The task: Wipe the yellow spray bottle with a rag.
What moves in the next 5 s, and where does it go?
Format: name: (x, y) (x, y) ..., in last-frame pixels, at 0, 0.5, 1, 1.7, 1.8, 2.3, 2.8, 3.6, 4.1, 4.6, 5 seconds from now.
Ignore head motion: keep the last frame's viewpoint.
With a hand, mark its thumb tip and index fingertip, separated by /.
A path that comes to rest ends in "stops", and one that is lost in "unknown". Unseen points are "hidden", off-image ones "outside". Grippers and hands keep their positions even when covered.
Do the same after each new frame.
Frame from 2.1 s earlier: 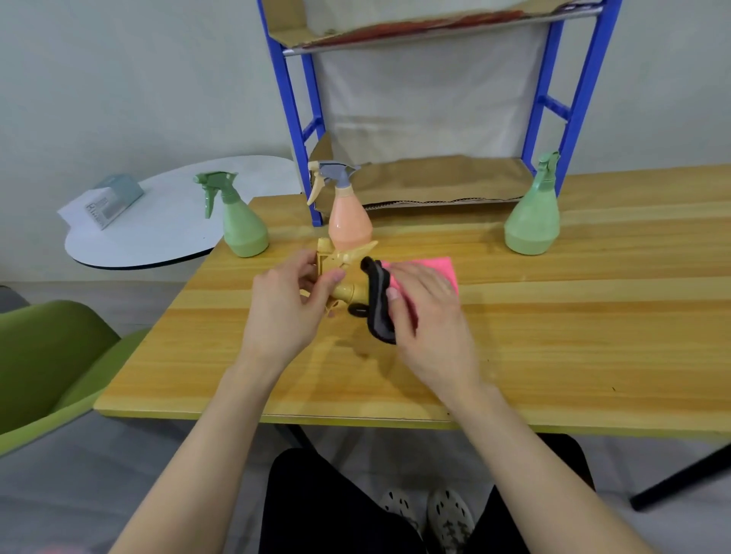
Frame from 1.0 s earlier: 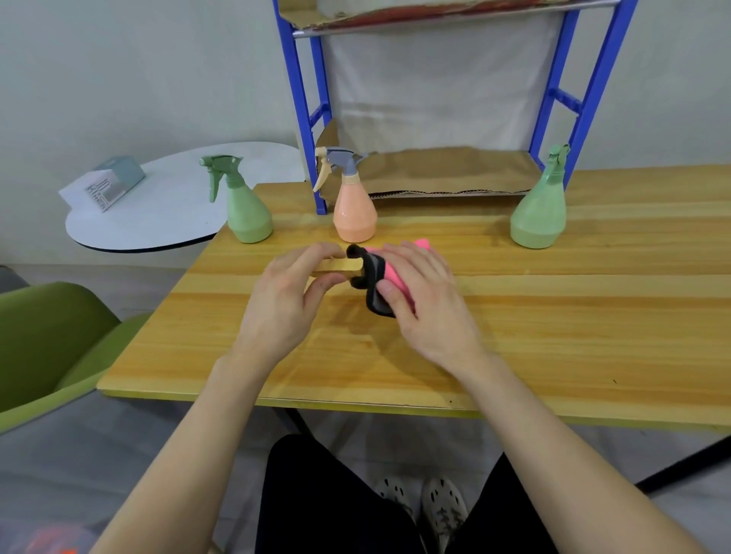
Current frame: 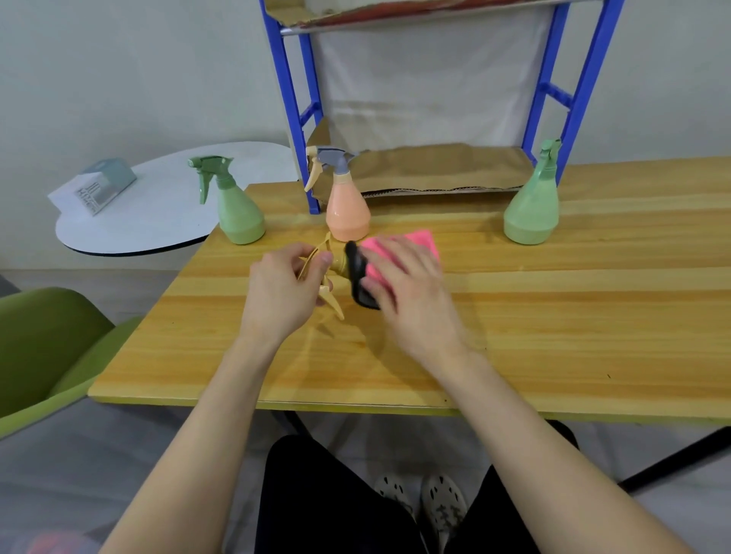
yellow spray bottle: (339, 258) (358, 274) (358, 260) (348, 251) (354, 246) (354, 244) (391, 267) (418, 264) (417, 261) (420, 265) (424, 265)
pink rag with black trim: (384, 263) (417, 280) (436, 252) (391, 224) (400, 213) (430, 274) (451, 261) (466, 267) (490, 245) (428, 207) (447, 212)
left hand: (321, 250)/(321, 261) (327, 287)/(318, 269) (340, 295)/(336, 253) (335, 281)/(330, 227) (339, 277)/(332, 225) (341, 277)/(325, 235) (396, 266)/(393, 203) (399, 222)/(382, 184) (372, 228)/(378, 231) (379, 229)/(386, 231) (396, 226)/(408, 226)
right hand: (373, 277)/(373, 244) (418, 272)/(413, 250) (441, 245)/(434, 225) (411, 243)/(392, 203) (415, 229)/(396, 192) (442, 255)/(417, 247) (472, 261)/(449, 244) (484, 265)/(470, 255) (508, 231)/(489, 220) (442, 198)/(440, 200) (444, 206)/(440, 209)

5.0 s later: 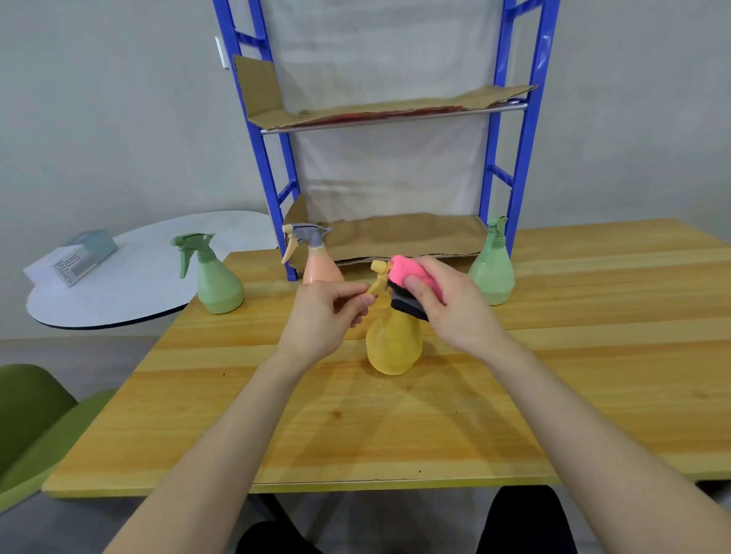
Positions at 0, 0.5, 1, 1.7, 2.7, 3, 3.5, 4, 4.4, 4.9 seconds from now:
yellow spray bottle: (393, 331) (394, 329) (401, 334) (396, 340) (390, 324) (389, 324) (367, 315) (359, 328) stops
pink rag with black trim: (409, 283) (423, 287) (425, 292) (414, 304) (450, 351) (451, 350) (450, 287) (389, 290) (402, 292) (394, 316)
left hand: (365, 295)/(376, 295) (370, 295)/(370, 307) (368, 300)/(366, 320) (375, 305)/(372, 327) (348, 298)/(356, 323) (356, 280)/(396, 265) (366, 278)/(358, 271) stops
right hand: (406, 279)/(403, 280) (417, 286)/(412, 267) (417, 288)/(425, 271) (411, 299)/(411, 313) (436, 353)/(429, 334) (437, 353)/(428, 332) (450, 274)/(444, 271) (382, 281)/(387, 270) (404, 266)/(400, 266) (385, 300)/(393, 289)

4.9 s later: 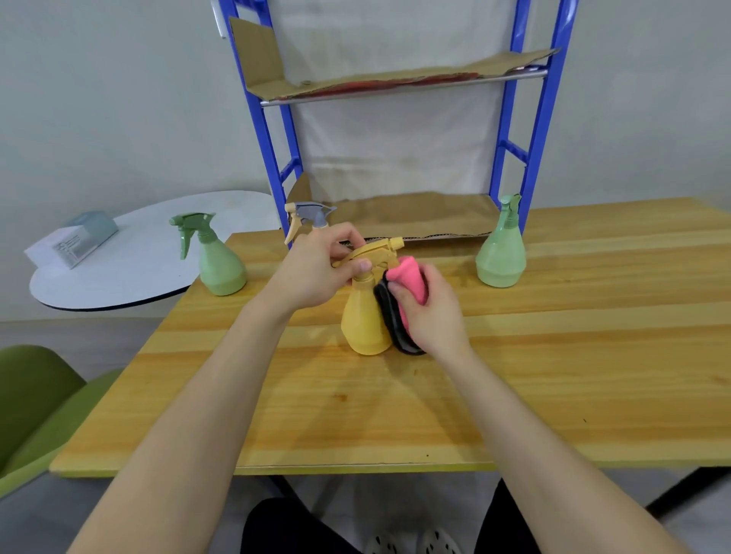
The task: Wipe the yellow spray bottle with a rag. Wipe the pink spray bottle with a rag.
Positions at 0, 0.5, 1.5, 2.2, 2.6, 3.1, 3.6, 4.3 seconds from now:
yellow spray bottle: (363, 312) (355, 316) (445, 248) stops
pink spray bottle: (318, 222) (318, 222) (318, 222) (326, 252) (340, 275) (310, 319) (321, 326) (314, 324)
pink rag with black trim: (401, 299) (381, 301) (464, 332) (412, 318) (404, 314) (355, 315) (359, 313) (363, 317)
left hand: (369, 264)/(360, 256) (371, 263)/(363, 254) (449, 202)/(436, 199) (320, 211)/(309, 208) (321, 234)/(319, 237) (308, 319)/(316, 307) (311, 321)/(317, 307) (304, 323)/(310, 311)
right hand: (392, 282)/(400, 271) (376, 292)/(375, 285) (445, 338)/(436, 309) (394, 320)/(382, 304) (405, 304)/(396, 296) (345, 323)/(340, 300) (355, 312)/(343, 306) (350, 323)/(344, 305)

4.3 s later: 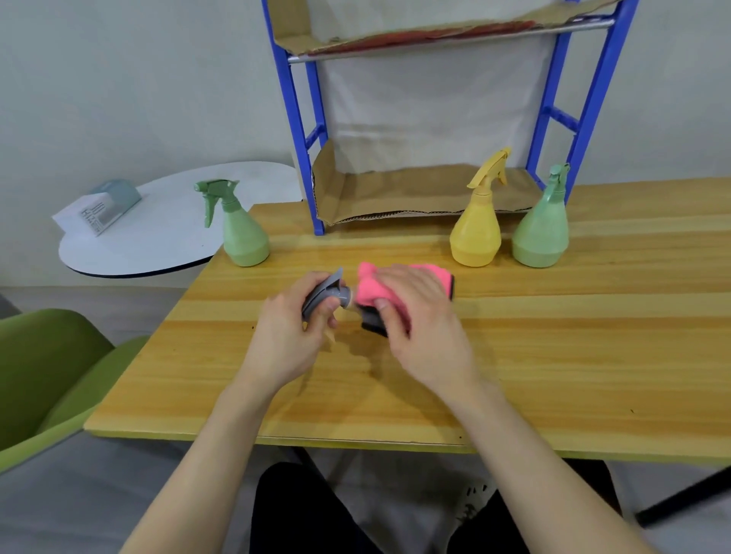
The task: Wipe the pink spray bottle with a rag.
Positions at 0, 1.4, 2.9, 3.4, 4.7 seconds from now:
pink spray bottle: (347, 296) (364, 294) (339, 281) (379, 300) (336, 290)
pink rag with black trim: (394, 291) (396, 287) (390, 289) (422, 296) (388, 289)
left hand: (333, 295)/(338, 283) (327, 301)/(352, 274) (337, 286)/(337, 279) (335, 284)/(307, 242) (345, 293)/(336, 294)
right hand: (381, 297)/(374, 278) (398, 283)/(385, 260) (370, 305)/(363, 279) (427, 275)/(422, 263) (367, 295)/(359, 281)

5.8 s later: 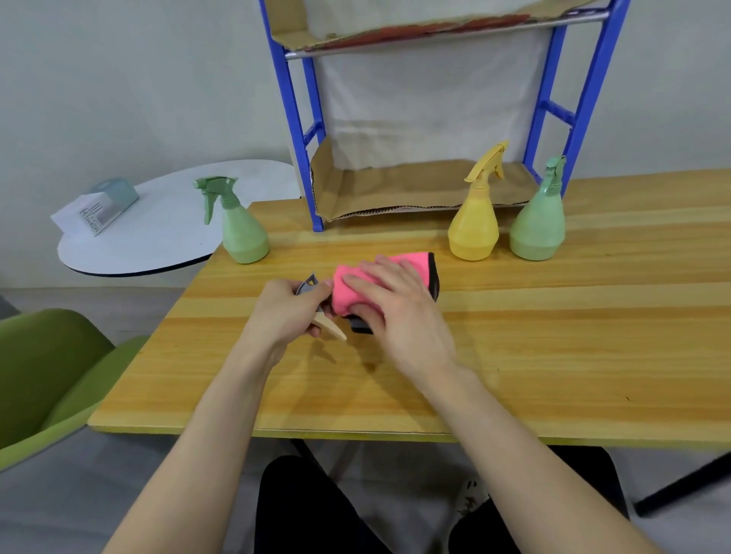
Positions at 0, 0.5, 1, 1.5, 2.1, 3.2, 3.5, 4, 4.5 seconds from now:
pink spray bottle: (320, 302) (361, 293) (364, 293) (349, 268) (364, 290) (400, 290) (387, 275) (382, 278) (406, 303)
pink rag with black trim: (380, 286) (424, 311) (428, 314) (390, 266) (422, 298) (496, 306) (495, 303) (455, 283) (383, 246)
left hand: (333, 282)/(333, 307) (329, 309)/(312, 287) (377, 320)/(376, 258) (363, 304)/(353, 227) (352, 320)/(370, 258) (405, 267)/(413, 238) (367, 224)/(363, 221) (344, 237)/(350, 234) (349, 269)/(368, 261)
right hand: (354, 304)/(350, 275) (422, 308)/(420, 281) (431, 304)/(425, 280) (403, 269)/(388, 232) (435, 275)/(412, 261) (460, 352)/(472, 326) (479, 325)/(478, 325) (476, 232)/(462, 237) (383, 186)/(389, 201)

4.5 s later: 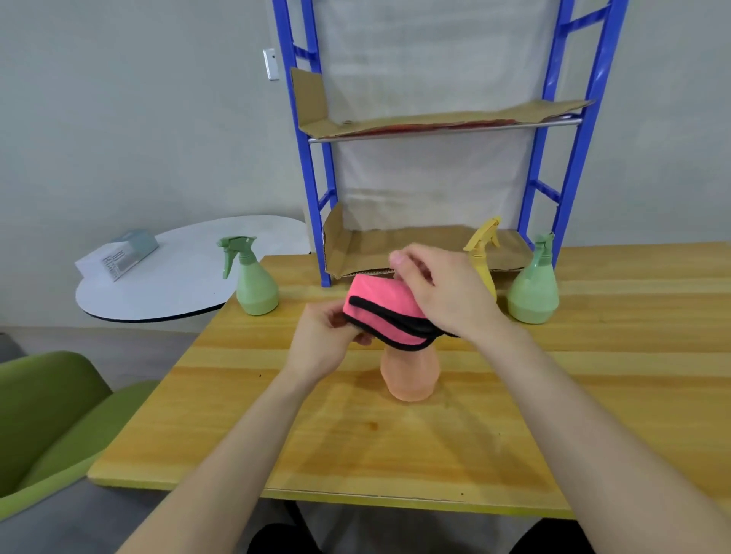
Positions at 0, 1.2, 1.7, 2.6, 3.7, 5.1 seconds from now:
pink spray bottle: (409, 363) (431, 379) (414, 351) (432, 367) (428, 354) (423, 359)
pink rag with black trim: (388, 310) (416, 317) (436, 353) (461, 330) (509, 330) (458, 315)
left hand: (355, 329)/(374, 321) (388, 328)/(397, 340) (399, 320)/(400, 344) (400, 320)/(407, 338) (429, 303)/(425, 299) (427, 304)/(424, 301)
right hand: (389, 257)/(394, 269) (410, 300)/(405, 288) (442, 325)/(436, 320) (471, 298)/(461, 301) (528, 308)/(511, 293) (465, 281)/(456, 289)

